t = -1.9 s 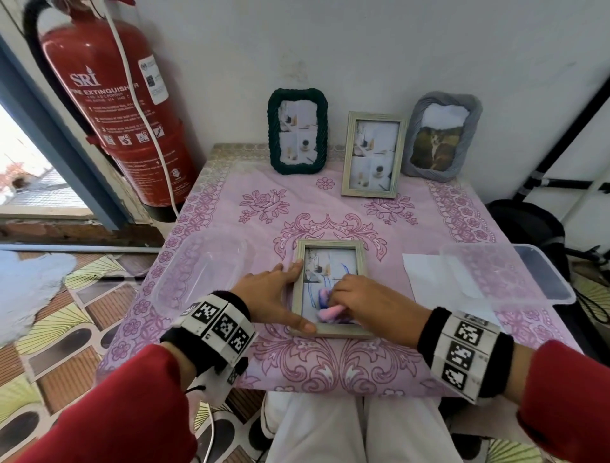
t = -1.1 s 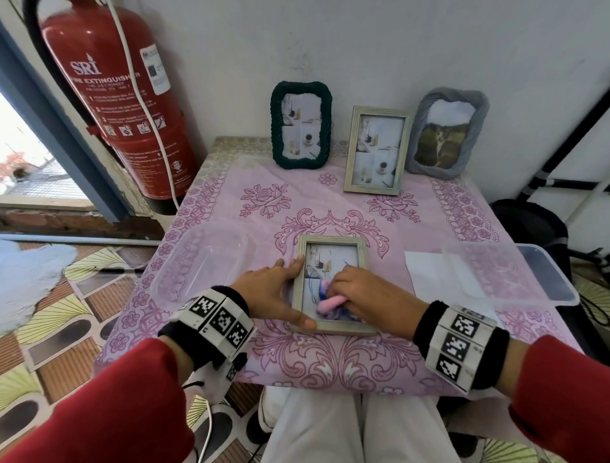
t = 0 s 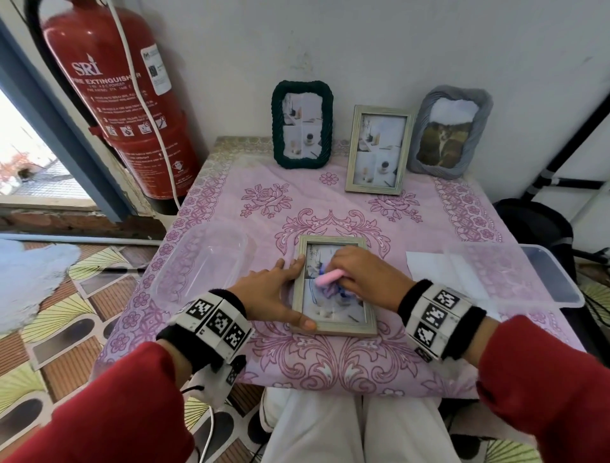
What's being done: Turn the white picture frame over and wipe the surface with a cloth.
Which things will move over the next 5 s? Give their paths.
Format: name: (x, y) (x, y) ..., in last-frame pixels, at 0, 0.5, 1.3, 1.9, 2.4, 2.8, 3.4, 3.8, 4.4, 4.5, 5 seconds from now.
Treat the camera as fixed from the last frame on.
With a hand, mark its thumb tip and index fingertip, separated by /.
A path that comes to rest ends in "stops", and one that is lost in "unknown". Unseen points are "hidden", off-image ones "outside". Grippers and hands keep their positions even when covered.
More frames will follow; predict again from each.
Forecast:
pink and blue cloth: (332, 282) (325, 307) (315, 283) (343, 291) (318, 290) (338, 312) (349, 279) (340, 256) (322, 301) (322, 307) (345, 294)
right hand: (336, 282)/(330, 281) (330, 310)/(324, 310) (326, 282)/(320, 284) (358, 291)/(346, 295) (326, 292)/(323, 288) (347, 311)/(337, 319) (360, 274)/(358, 278) (349, 254)/(345, 257) (321, 304)/(314, 303) (315, 313)/(316, 316) (354, 295)/(349, 296)

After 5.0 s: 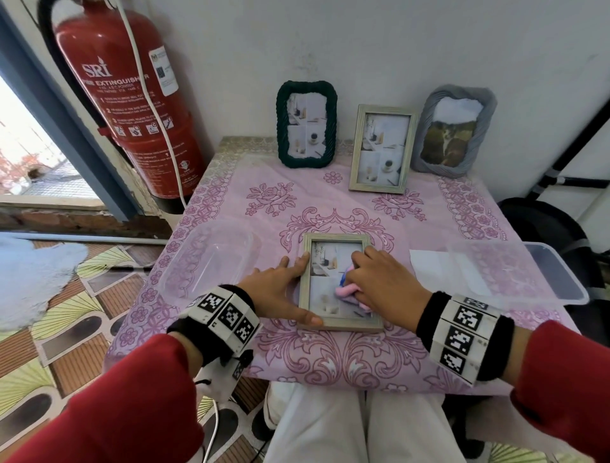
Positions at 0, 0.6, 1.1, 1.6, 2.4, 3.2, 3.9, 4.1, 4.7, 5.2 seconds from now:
pink and blue cloth: (349, 291) (339, 252) (340, 304) (341, 270) (345, 294) (347, 284) (342, 272) (317, 263) (207, 243) (218, 266)
left hand: (320, 323)/(310, 251) (320, 321)/(310, 251) (319, 323)/(309, 250) (320, 322)/(312, 251) (321, 322)/(309, 250) (326, 302)/(319, 291) (325, 274)/(335, 253) (306, 260)/(316, 252) (199, 256)/(206, 211) (215, 277)/(220, 246)
right hand: (358, 291)/(352, 293) (342, 252)/(337, 254) (349, 304)/(331, 310) (350, 266)/(344, 270) (351, 303)/(332, 294) (356, 276)/(368, 280) (368, 248)/(373, 257) (370, 272)/(382, 251) (360, 278)/(370, 266) (359, 278)/(369, 265)

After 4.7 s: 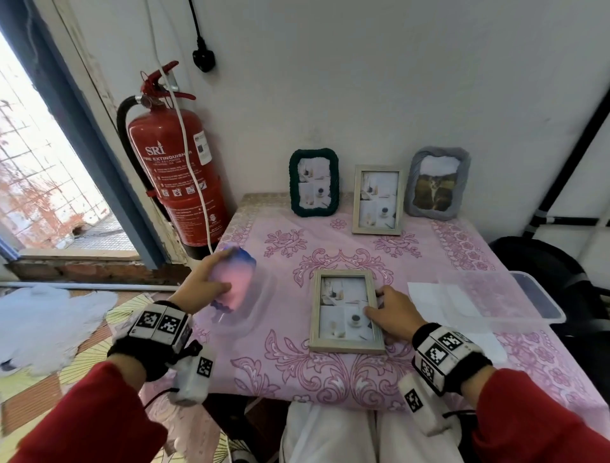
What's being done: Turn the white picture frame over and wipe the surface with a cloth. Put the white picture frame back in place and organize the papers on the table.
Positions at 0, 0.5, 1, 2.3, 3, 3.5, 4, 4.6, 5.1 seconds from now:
whitish wooden picture frame: (345, 309) (345, 309) (345, 309) (321, 241) (268, 201) (261, 207) stops
pink and blue cloth: (232, 280) (240, 301) (240, 300) hidden (231, 300) stops
left hand: (227, 288)/(233, 252) (239, 308)/(243, 281) (249, 297)/(247, 286) (303, 219)/(290, 201) (242, 172)/(243, 165) (237, 184)/(239, 178) (240, 191)/(231, 183) (260, 210)/(258, 200) (326, 238)/(333, 230)
right hand: (363, 306)/(372, 297) (362, 307)/(371, 296) (362, 306)/(371, 298) (348, 235)/(350, 214) (285, 201)/(290, 183) (278, 209)/(283, 189) (277, 215)/(282, 191) (298, 210)/(301, 196) (365, 238)/(364, 230)

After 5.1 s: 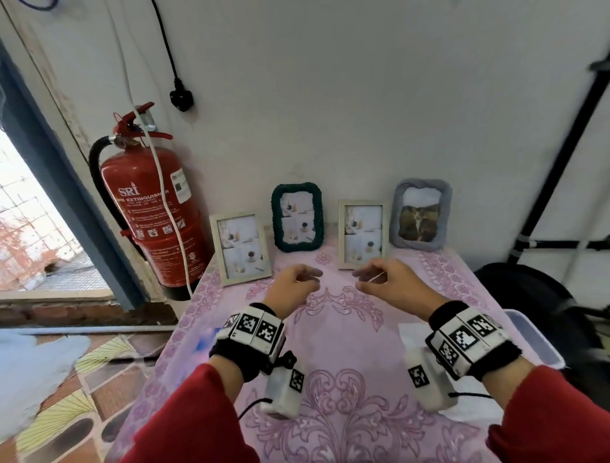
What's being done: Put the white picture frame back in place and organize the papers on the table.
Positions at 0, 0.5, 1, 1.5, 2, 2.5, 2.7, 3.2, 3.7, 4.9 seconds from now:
stack of white papers: (448, 372) (448, 372) (448, 372) (460, 372) (457, 376) (407, 352) (387, 324) (454, 289) (499, 316) (489, 331)
left hand: (312, 283)/(319, 274) (390, 356)/(393, 343) (421, 372)/(398, 341) (433, 382)/(416, 352) (421, 375)/(408, 349) (369, 348)/(365, 320) (353, 322)/(347, 292) (411, 294)/(402, 259) (456, 330)/(464, 297) (453, 346)/(424, 298)
right hand: (353, 282)/(351, 273) (464, 347)/(466, 332) (469, 390)/(459, 354) (473, 384)/(459, 352) (473, 380)/(460, 356) (483, 382)/(466, 368) (505, 380)/(465, 362) (476, 293)/(470, 279) (519, 324)/(517, 305) (528, 337)/(514, 317)

